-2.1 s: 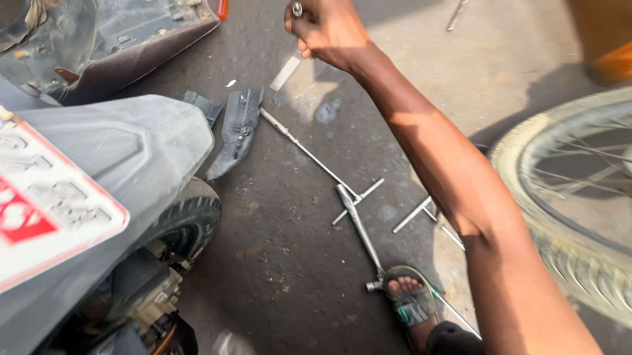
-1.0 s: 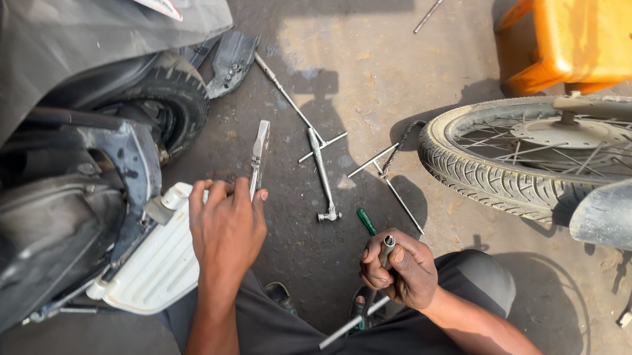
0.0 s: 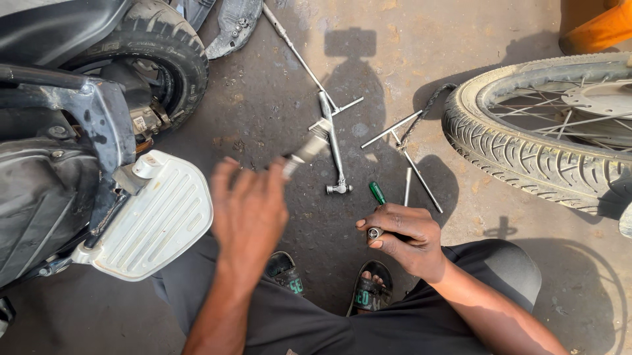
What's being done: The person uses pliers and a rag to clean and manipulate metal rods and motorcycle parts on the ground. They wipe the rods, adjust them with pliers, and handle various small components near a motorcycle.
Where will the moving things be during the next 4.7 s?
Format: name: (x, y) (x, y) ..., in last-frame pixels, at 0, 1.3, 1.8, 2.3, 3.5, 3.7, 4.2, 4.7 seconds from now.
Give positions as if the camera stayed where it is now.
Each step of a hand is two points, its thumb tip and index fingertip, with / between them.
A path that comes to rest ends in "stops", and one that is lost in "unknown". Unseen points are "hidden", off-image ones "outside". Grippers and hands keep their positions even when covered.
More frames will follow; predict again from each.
steel pliers: (299, 158) (313, 203) stops
slim T-handle socket wrench: (377, 233) (350, 231) (304, 212) (301, 217) (291, 214) (290, 215) (310, 211) (372, 188)
left hand: (280, 178)/(276, 159) (373, 238)/(380, 205) (358, 234)/(341, 220) (356, 233)/(334, 226) (354, 230)/(322, 229) (368, 241)/(341, 232) (301, 157)/(309, 161) (324, 159)/(331, 165)
right hand: (372, 241)/(365, 224) (384, 243)/(367, 226) (391, 239)/(391, 224) (392, 228)/(393, 222) (386, 227)/(379, 212) (401, 209)/(369, 193) (375, 245)/(347, 212) (411, 219)/(400, 200)

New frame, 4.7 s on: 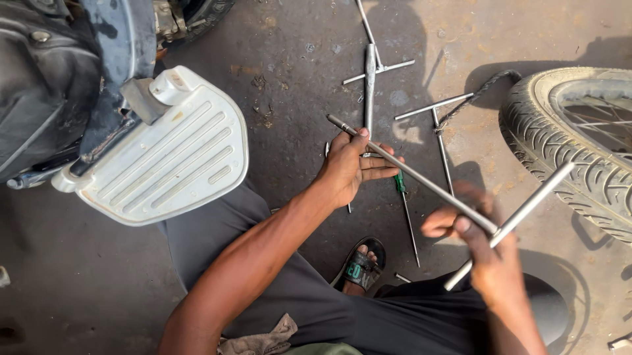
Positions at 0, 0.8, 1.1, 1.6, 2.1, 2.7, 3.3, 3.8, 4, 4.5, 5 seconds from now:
slim T-handle socket wrench: (415, 176) (417, 185) (411, 184) (453, 170) (438, 158) (398, 167) (394, 164) (366, 129) (370, 139) (368, 136) (366, 133)
beige rag: (262, 338) (262, 338) (262, 338) (262, 338) (262, 338) (262, 338) hidden hidden hidden (408, 235) (416, 160)
left hand: (364, 127)/(369, 136) (385, 180)/(404, 184) (378, 180)/(405, 183) (354, 127)/(352, 131) (325, 134)/(333, 138) (322, 161)/(331, 155) (343, 142)/(354, 141) (320, 160)/(316, 149) (288, 266)/(289, 265) (366, 194)/(372, 159) (386, 174)/(395, 120)
right hand: (458, 224)/(443, 196) (409, 199)/(408, 185) (403, 199)/(405, 187) (518, 185)/(503, 177) (537, 174)/(512, 169) (449, 166)/(437, 166) (416, 167)/(414, 163) (401, 140)/(412, 124) (386, 152)/(391, 132) (406, 177)/(379, 136) (444, 187)/(423, 153)

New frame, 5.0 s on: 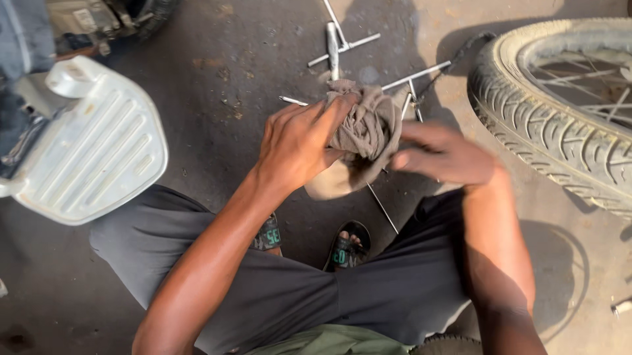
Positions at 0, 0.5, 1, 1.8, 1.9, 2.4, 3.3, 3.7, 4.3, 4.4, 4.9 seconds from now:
steel T-handle socket wrench: (415, 104) (420, 124) (418, 60) outside outside outside (291, 176) (286, 179) (283, 170) (282, 168) (257, 159)
beige rag: (357, 133) (280, 50) (295, 69) (308, 169) (310, 196) (311, 212) (274, 181) (280, 186) (304, 197) (302, 197) (28, 248)
left hand: (344, 153)/(344, 94) (294, 84)/(259, 20) (304, 102)/(286, 47) (296, 190)/(298, 145) (304, 200)/(297, 146) (302, 234)/(292, 203) (300, 211)/(291, 183) (300, 215)/(296, 187) (320, 236)/(330, 213) (317, 237)/(327, 211) (112, 223)/outside
right hand: (395, 160)/(376, 127) (422, 160)/(424, 158) (455, 87)/(448, 72) (408, 34)/(419, 32) outside (388, 20)/(403, 11) (254, 165)/(277, 165) (243, 166)/(269, 165) (229, 154)/(256, 153) (231, 151)/(257, 152) (253, 180)/(249, 168)

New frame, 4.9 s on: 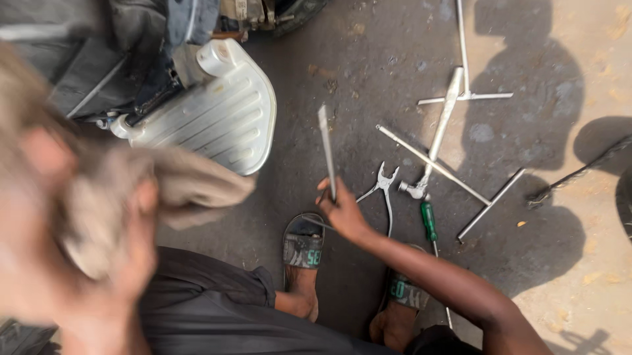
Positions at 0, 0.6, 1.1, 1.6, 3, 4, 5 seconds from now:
steel T-handle socket wrench: (330, 177) (317, 170) (252, 141) (249, 154) (243, 137) (239, 140) (274, 196)
beige rag: (118, 197) (155, 136) stops
left hand: (192, 203)/(113, 148) (290, 213)/(298, 190) (296, 216)/(292, 180) (306, 243)/(301, 208) (270, 238)/(261, 202) (222, 239)/(225, 228) (264, 215)/(264, 206)
right hand: (320, 197)/(321, 183) (308, 191)/(305, 176) (255, 201)/(261, 180) (251, 185)/(253, 172) (255, 196)/(260, 178) (246, 202)/(251, 191) (277, 214)/(299, 207)

